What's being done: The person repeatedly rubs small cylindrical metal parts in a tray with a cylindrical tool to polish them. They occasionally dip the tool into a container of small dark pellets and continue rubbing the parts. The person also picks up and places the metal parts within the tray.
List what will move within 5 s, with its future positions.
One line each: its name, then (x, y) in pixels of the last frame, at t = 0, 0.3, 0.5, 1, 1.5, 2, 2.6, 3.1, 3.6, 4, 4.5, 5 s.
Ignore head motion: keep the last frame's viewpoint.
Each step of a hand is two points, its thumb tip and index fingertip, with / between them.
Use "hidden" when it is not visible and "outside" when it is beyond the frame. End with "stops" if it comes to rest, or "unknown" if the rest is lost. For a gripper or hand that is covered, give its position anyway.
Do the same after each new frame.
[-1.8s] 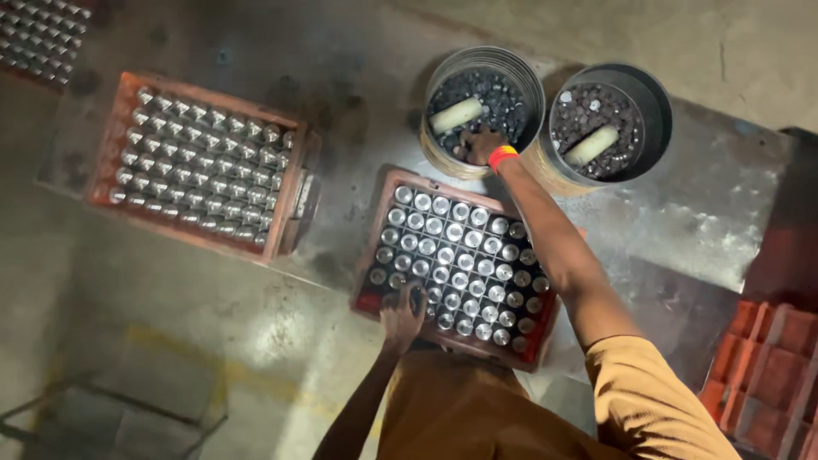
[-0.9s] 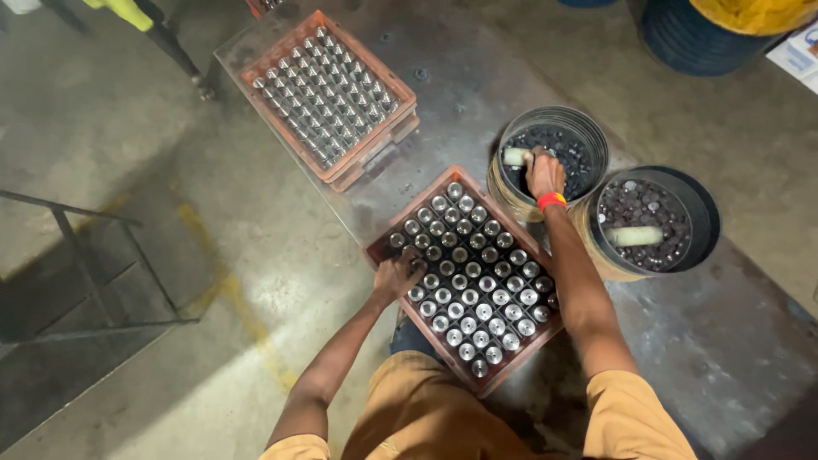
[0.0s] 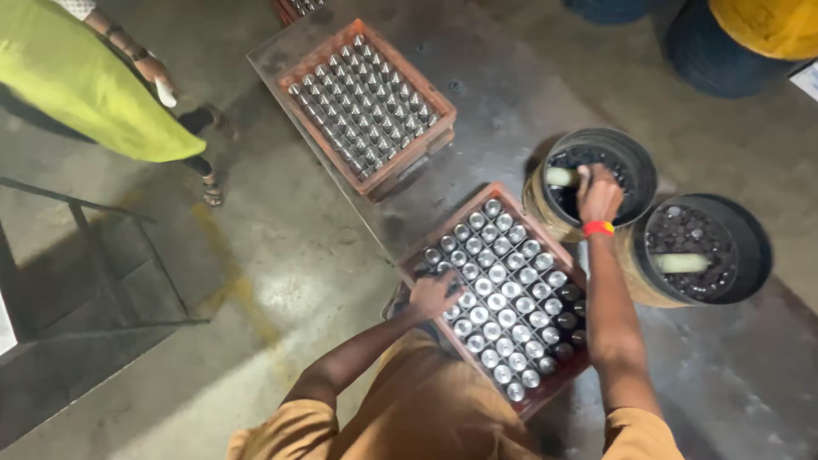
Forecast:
handful of small dark pellets: hidden (612, 221) (548, 265) (479, 320) (483, 319) (486, 327) (474, 319) (472, 329) (481, 329) (481, 346) (478, 331) (479, 330)
left hand: (469, 288)/(458, 271) (475, 282)/(477, 283) (469, 247)/(487, 254) (501, 305)/(521, 319) (496, 300)/(501, 312) (502, 320)/(513, 319) (491, 303)/(501, 308) (489, 314)/(500, 323) (497, 317)/(509, 323) (500, 336)/(500, 341) (488, 317)/(493, 326) (494, 318)/(499, 325)
right hand: (583, 159)/(587, 163) (613, 195)/(611, 199) (541, 247)/(540, 250) (476, 300)/(480, 303) (559, 326)/(566, 320) (530, 332)/(536, 327) (518, 324)/(527, 323) (532, 351)/(544, 343) (527, 351)/(548, 341) (500, 351)/(505, 352) (581, 354)/(592, 351) (574, 349)/(576, 337)

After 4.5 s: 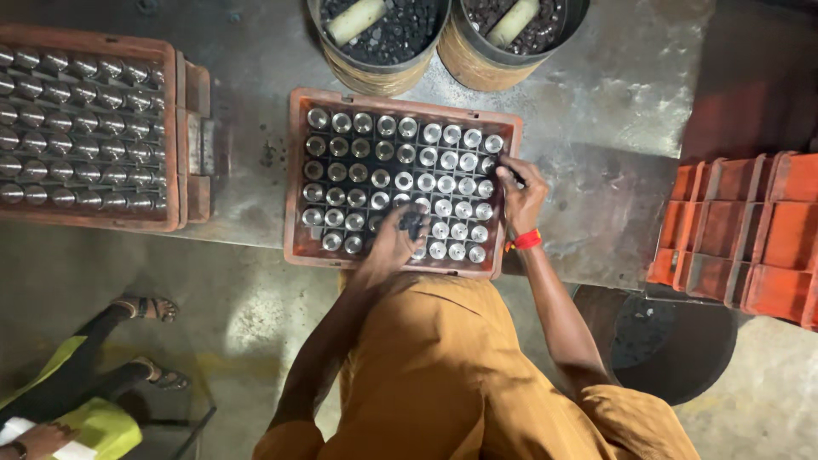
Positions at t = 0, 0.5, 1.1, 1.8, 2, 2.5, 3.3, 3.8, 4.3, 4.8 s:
handful of small dark pellets: (413, 224) (413, 223) (404, 231) (420, 243) (404, 239) (427, 250) (416, 249) (425, 246) stops
left hand: (410, 206)/(420, 209) (415, 203)/(424, 204) (404, 209)/(415, 213) (428, 235)/(434, 226) (402, 224)/(412, 222) (438, 243)/(443, 232) (418, 229)/(429, 232) (437, 230)/(445, 231) (426, 230)/(436, 223) (444, 232)/(446, 229)
right hand: (499, 169)/(505, 158) (492, 168)/(485, 156) (456, 222)/(458, 209) (448, 232)/(444, 229) (451, 236)/(453, 224) (438, 255)/(442, 229) (441, 257)/(442, 250) (452, 246)/(454, 235) (464, 244)/(462, 224) (464, 241)/(467, 230)

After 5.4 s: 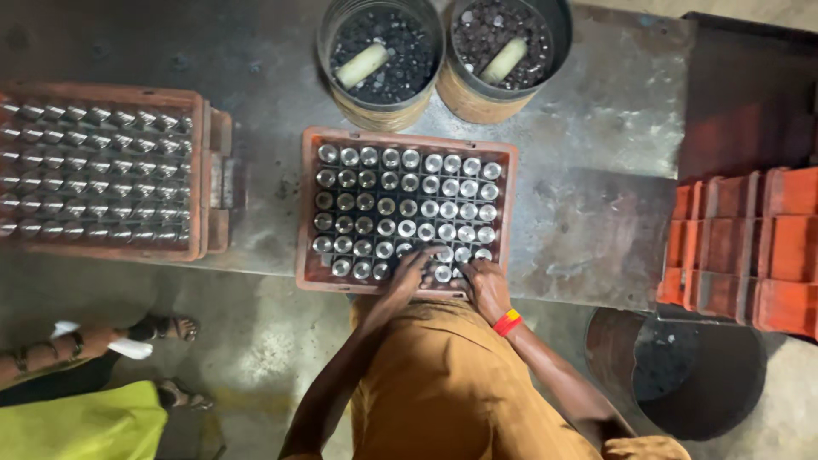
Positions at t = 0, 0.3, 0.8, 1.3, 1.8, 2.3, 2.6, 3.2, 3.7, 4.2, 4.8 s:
handful of small dark pellets: (424, 267) (432, 268) (401, 260) (399, 253) (417, 259) (393, 254) (385, 233) (388, 88) hidden hidden hidden
left hand: (432, 254)/(443, 250) (438, 256)/(446, 252) (407, 237)/(411, 234) (406, 230)/(413, 230) (423, 235)/(434, 255) (399, 232)/(405, 226) (389, 210)/(396, 212) (397, 82)/(397, 77) (401, 96)/(394, 87) (406, 32)/(392, 54) (392, 20)/(391, 39)
right hand: (456, 281)/(462, 267) (438, 268)/(436, 257) (452, 241)/(451, 231) (444, 239)/(442, 221) (448, 246)/(447, 238) (465, 221)/(464, 207) (461, 224)/(461, 211) (465, 222)/(466, 202) (462, 217)/(471, 203) (474, 217)/(484, 206) (477, 216)/(489, 205)

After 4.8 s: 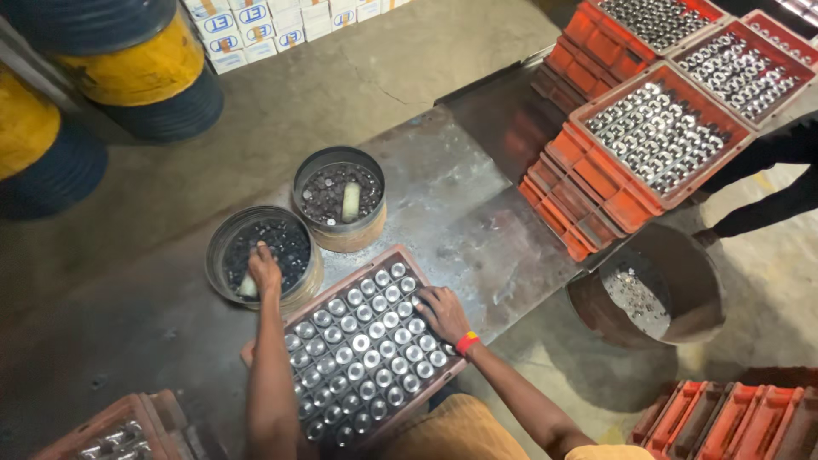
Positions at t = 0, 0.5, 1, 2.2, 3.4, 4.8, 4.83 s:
left hand: (258, 229)/(265, 239) (200, 245)/(226, 255) (342, 330)/(352, 344) (394, 352)/(402, 352) (401, 357)/(415, 356) (286, 303)/(291, 303) (275, 292)/(280, 291)
right hand: (417, 306)/(418, 291) (414, 307)/(413, 295) (396, 340)/(387, 326) (453, 344)/(444, 336) (441, 317)/(434, 310) (451, 308)/(445, 295) (450, 315)/(443, 301)

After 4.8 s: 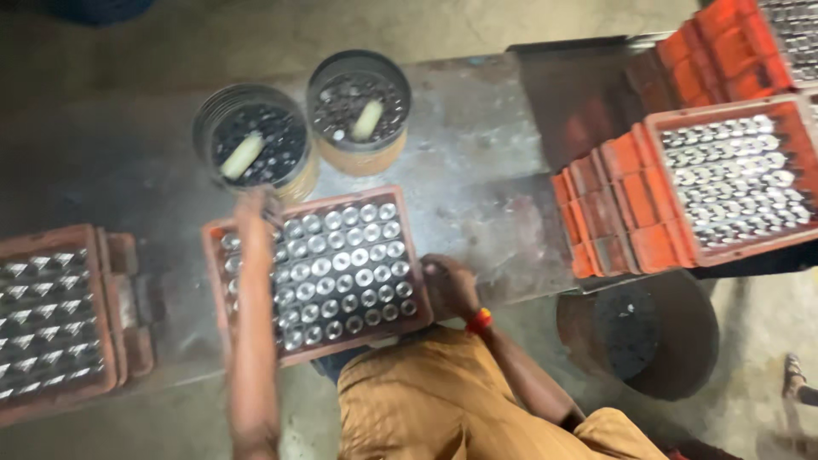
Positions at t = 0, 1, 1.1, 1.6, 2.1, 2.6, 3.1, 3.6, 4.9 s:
pale cylindrical tool: (242, 156) (246, 150) (265, 203) (363, 300) (388, 281) (386, 295) (398, 297) (416, 289) (422, 283)
left hand: (261, 184)/(267, 186) (263, 166)/(238, 147) (277, 215)/(252, 191) (357, 313)/(351, 301) (363, 288)/(379, 298) (380, 301)/(367, 281) (379, 292)/(395, 308) (343, 301)/(343, 305) (239, 308)/(218, 314)
right hand: (426, 277)/(425, 261) (373, 301)/(375, 285) (363, 299)/(367, 277) (377, 296)/(381, 269) (395, 277)/(402, 242) (383, 307)/(387, 273) (399, 313)/(406, 271) (415, 295)/(431, 256) (421, 280)/(424, 268)

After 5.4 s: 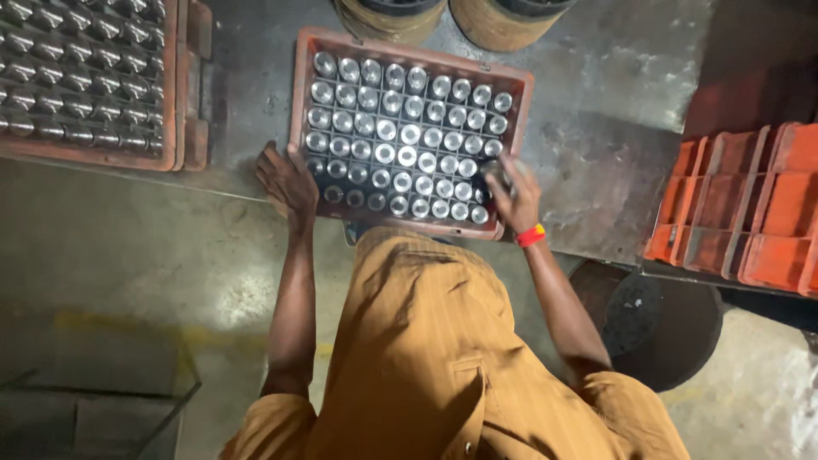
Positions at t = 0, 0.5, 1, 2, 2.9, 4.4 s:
pale cylindrical tool: (501, 176) (530, 133) (526, 105) (474, 91) (478, 116) (474, 175)
right hand: (499, 170)/(517, 148) (514, 139)/(538, 119) (512, 108)/(541, 84) (474, 82)/(496, 51) (472, 115)/(490, 86) (460, 183)/(478, 163)

